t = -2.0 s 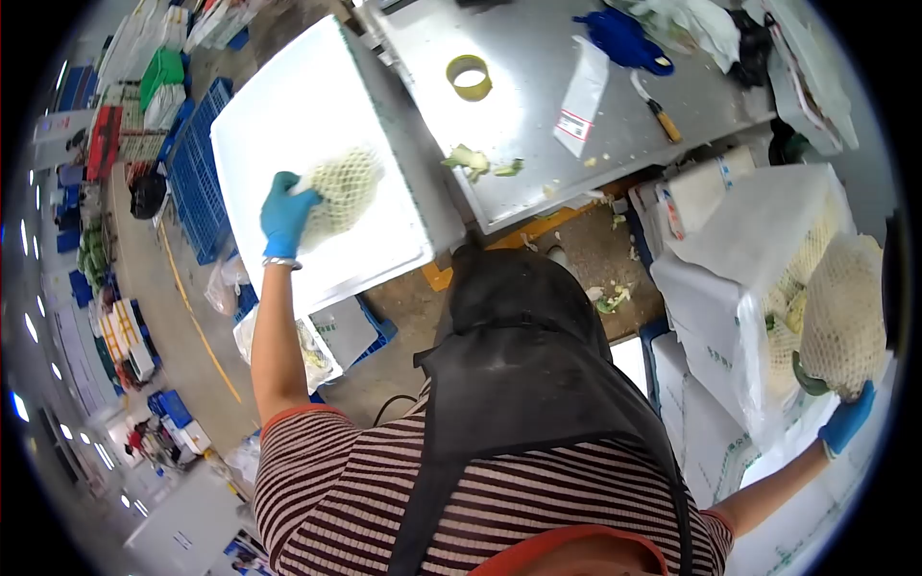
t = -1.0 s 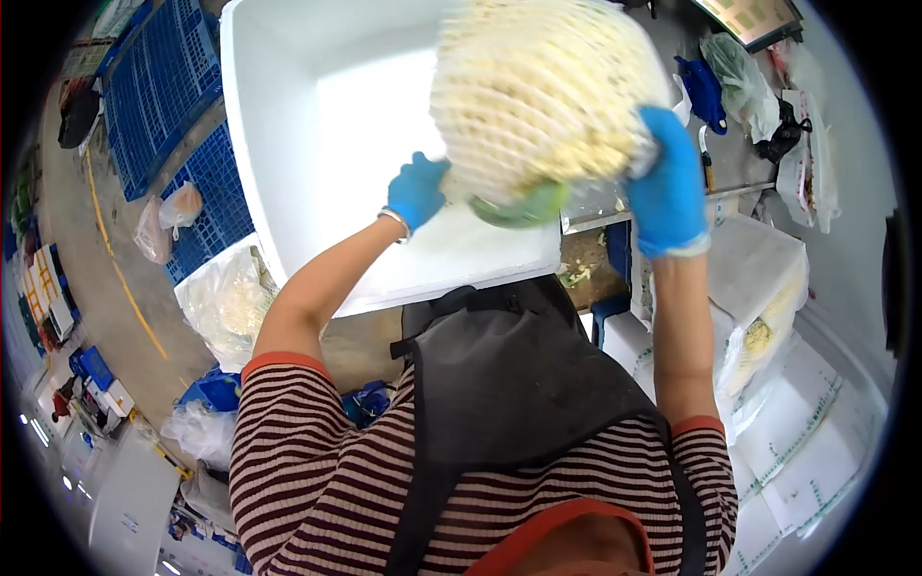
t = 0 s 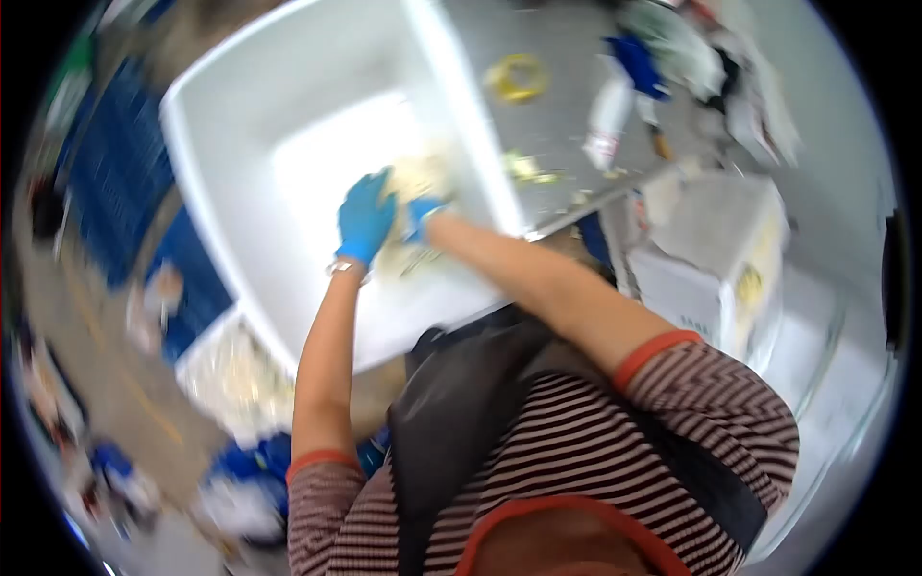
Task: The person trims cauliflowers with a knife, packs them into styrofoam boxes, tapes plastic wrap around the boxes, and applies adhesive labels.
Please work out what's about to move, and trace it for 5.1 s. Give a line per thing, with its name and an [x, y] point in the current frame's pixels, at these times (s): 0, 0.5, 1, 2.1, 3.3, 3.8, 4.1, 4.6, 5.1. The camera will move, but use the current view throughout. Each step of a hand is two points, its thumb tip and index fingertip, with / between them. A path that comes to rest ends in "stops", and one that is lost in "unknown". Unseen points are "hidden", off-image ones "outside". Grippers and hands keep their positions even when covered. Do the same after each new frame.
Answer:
cauliflower in white foam net: [415, 190] hidden hidden hidden [410, 212] stops
cauliflower in white foam net: hidden [777, 322] [739, 324] [776, 267] [403, 134] hidden hidden hidden hidden
cauliflower in white foam net: hidden [752, 238] [752, 238] [752, 238] [752, 238] [752, 238] [752, 238] [757, 244] [761, 266]
translucent plastic box liner: [728, 259] [728, 259] [728, 259] [728, 259] [728, 259] [728, 259] [731, 268] [746, 294] [746, 294]
left hand: [392, 196]/[389, 171] [407, 199]/[393, 175] [438, 193]/[411, 179] [394, 211]/[387, 183] [379, 140]/[372, 119] [393, 135]/[383, 127] [438, 135]/[418, 131] [431, 132]/[414, 132] [383, 140]/[384, 141]
right hand: [388, 230]/[390, 205] [759, 263]/[754, 248] [733, 329]/[738, 308] [772, 302]/[779, 298] [371, 149]/[350, 163] [763, 250]/[758, 256] [794, 241]/[794, 245] [766, 224]/[770, 226] [776, 258]/[786, 266]

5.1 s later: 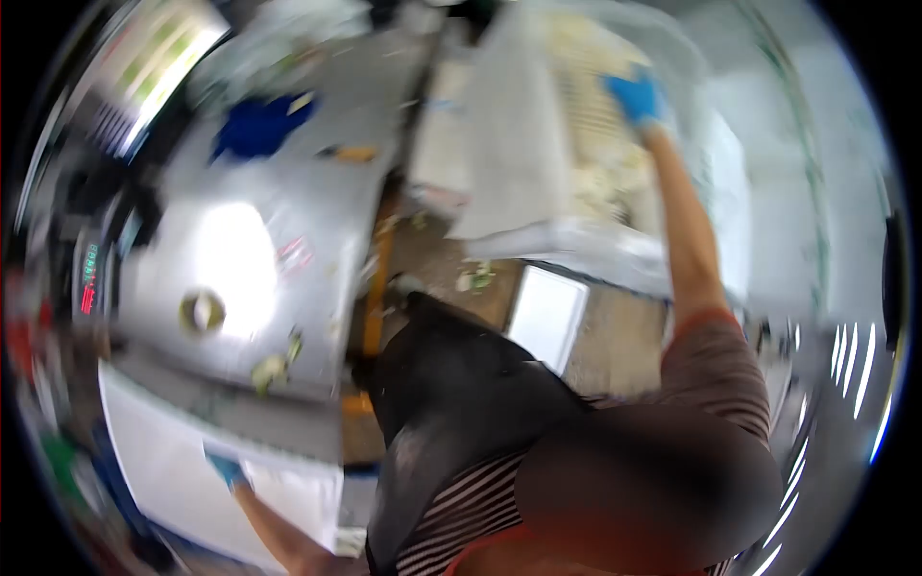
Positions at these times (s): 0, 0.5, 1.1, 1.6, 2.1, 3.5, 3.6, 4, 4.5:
cauliflower in white foam net: [599, 108] [161, 338] [169, 422] [185, 430] stops
cauliflower in white foam net: [582, 172] [582, 172] [582, 172] [582, 172] [582, 172] [615, 124] [569, 130] [210, 555] [267, 505]
cauliflower in white foam net: [632, 143] [632, 143] [632, 143] [632, 143] [639, 134] [688, 139] [701, 129] [571, 169] [264, 396]
left hand: [210, 441]/[215, 428] [228, 443]/[196, 441] [228, 456]/[194, 452] [213, 474]/[202, 463] [559, 144]/[558, 124] [618, 138]/[587, 95] [546, 151]/[521, 100] outside [260, 512]/[251, 518]
right hand: [605, 79]/[634, 65] [88, 372]/[96, 334] [162, 452]/[163, 445] [217, 546]/[203, 526] [609, 142]/[646, 113] [732, 174]/[717, 157] [735, 185]/[725, 161] [556, 213]/[508, 192] [326, 442]/[299, 403]

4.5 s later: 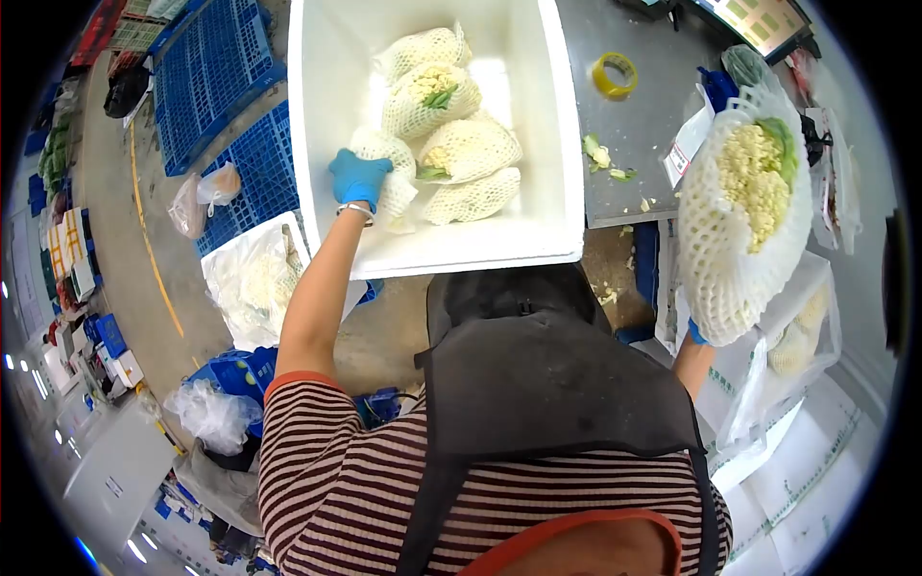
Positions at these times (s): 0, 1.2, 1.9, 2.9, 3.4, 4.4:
cauliflower in white foam net: [746, 209] [797, 290] [745, 293] [773, 280] [787, 280] [777, 296]
curved knife with wooden handle: [731, 172] [731, 172] [731, 172] [736, 171] [733, 259] [716, 281]
left hand: [388, 164]/[357, 154] [713, 216]/[695, 212] [685, 270]/[658, 187] [696, 300]/[729, 220] [705, 286]/[748, 220] [697, 299]/[743, 241]
right hand: [760, 271]/[739, 234] [737, 244]/[744, 210] [676, 354]/[664, 335] [727, 166]/[733, 162] [742, 260]/[730, 264] [722, 280]/[720, 281]

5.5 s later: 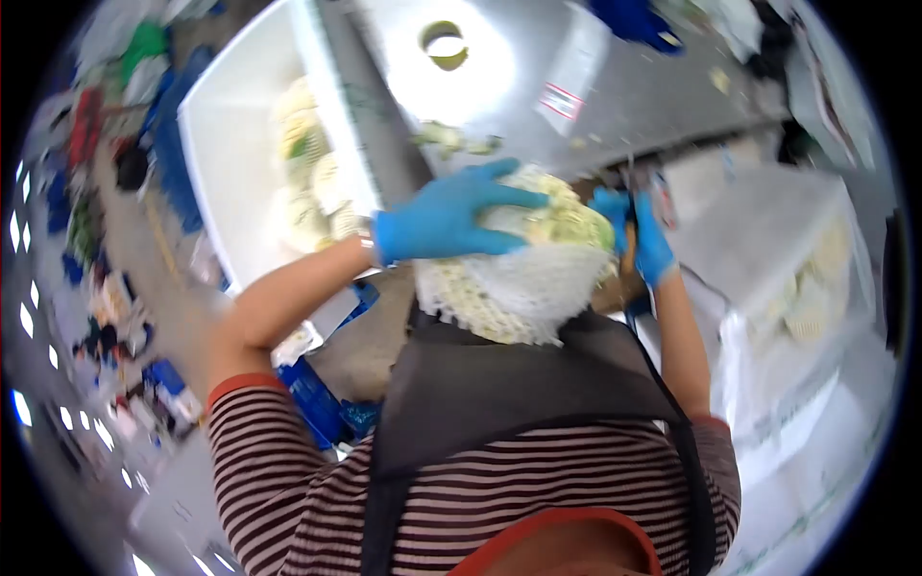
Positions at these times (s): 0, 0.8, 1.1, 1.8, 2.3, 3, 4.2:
cauliflower in white foam net: [300, 148] [300, 148] [300, 148] [325, 115] hidden hidden hidden
cauliflower in white foam net: [516, 256] [516, 45] [420, 85] [256, 167] [258, 148] hidden hidden
cauliflower in white foam net: hidden hidden hidden hidden hidden [833, 351] [810, 356]
curved knife with wooden handle: [630, 223] hidden hidden [204, 167] [447, 168] [850, 315] [832, 444]
left hand: [516, 252]/[540, 200] [214, 158]/[224, 149] [282, 136]/[280, 131] [308, 103]/[298, 101] [313, 129]/[300, 114] [794, 301]/[798, 290] [797, 338]/[792, 342]
right hand: [637, 194]/[605, 198] [460, 125]/[469, 113] [412, 143]/[426, 135] [248, 165]/[254, 151] [233, 168]/[251, 144] [835, 295]/[836, 297] [806, 406]/[809, 402]

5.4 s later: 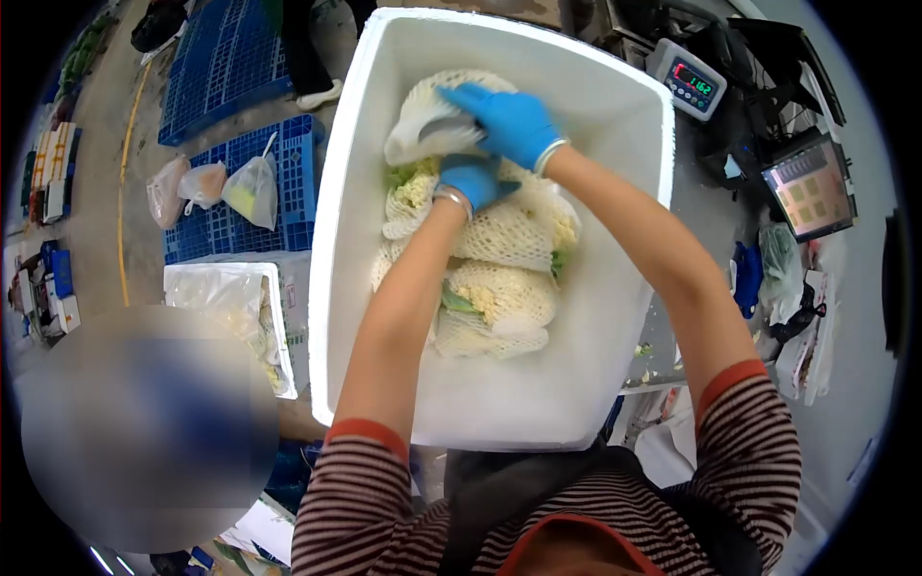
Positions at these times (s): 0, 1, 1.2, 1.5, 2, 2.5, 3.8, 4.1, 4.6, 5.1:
cauliflower in white foam net: hidden hidden hidden [714, 471] [707, 478] [732, 500] [671, 505] [663, 502] [670, 500] [677, 492]
curved knife with wooden handle: [475, 130] [796, 433] [770, 489] [724, 499] [716, 553] [723, 557] hidden [692, 502] stops
left hand: [514, 176]/[497, 143] [543, 196]/[528, 178] [700, 305]/[694, 273] [764, 480]/[763, 475] [713, 488]/[721, 472] [747, 501]/[748, 492] [669, 521]/[702, 473] [670, 519]/[692, 471] [675, 518]/[698, 472] [681, 507]/[703, 466]
right hand: [482, 129]/[442, 91] [792, 434]/[794, 419] [774, 481]/[774, 471] [721, 499]/[726, 492] [720, 550]/[723, 541] [728, 547]/[733, 541] [701, 508]/[700, 501] [693, 507]/[691, 504] [696, 505]/[695, 499] [698, 498]/[685, 508]

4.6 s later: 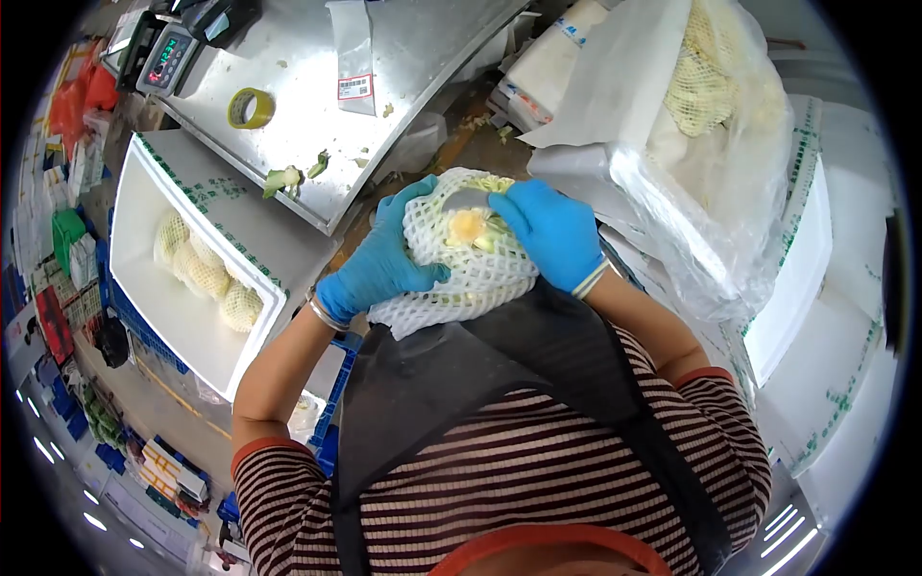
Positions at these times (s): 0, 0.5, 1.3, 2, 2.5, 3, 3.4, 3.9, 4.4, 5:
cauliflower in white foam net: [461, 248] [444, 233] [244, 150] [142, 222] [185, 191] [155, 211] hidden hidden hidden hidden
cauliflower in white foam net: [705, 31] [705, 31] [705, 31] [705, 31] [705, 31] [705, 31] [705, 31] [705, 31] [725, 46] [714, 35]
curved knife with wooden handle: [487, 202] [512, 203] [215, 204] [133, 218] [180, 184] [149, 202] [260, 91] [721, 121] [826, 115] [743, 60]
translucent plastic box liner: [684, 151] [684, 151] [684, 151] [684, 151] [684, 151] [684, 151] [684, 151] [684, 151] [787, 127] [730, 115]
left hand: [448, 278]/[430, 181] [434, 257]/[417, 170] [127, 295]/[116, 267] [163, 193]/[154, 191] [202, 188]/[193, 185] [196, 188]/[198, 187] [136, 210]/[134, 207] [720, 46]/[723, 41] [739, 49]/[749, 29] [742, 56]/[738, 21]
right hand: [504, 216]/[504, 207] [509, 200]/[523, 230] [240, 130]/[238, 117] [136, 216]/[119, 214] [175, 184]/[170, 181] [149, 209]/[141, 200] [237, 125]/[254, 81] [711, 115]/[706, 115] [823, 82]/[823, 69] [740, 57]/[726, 58]

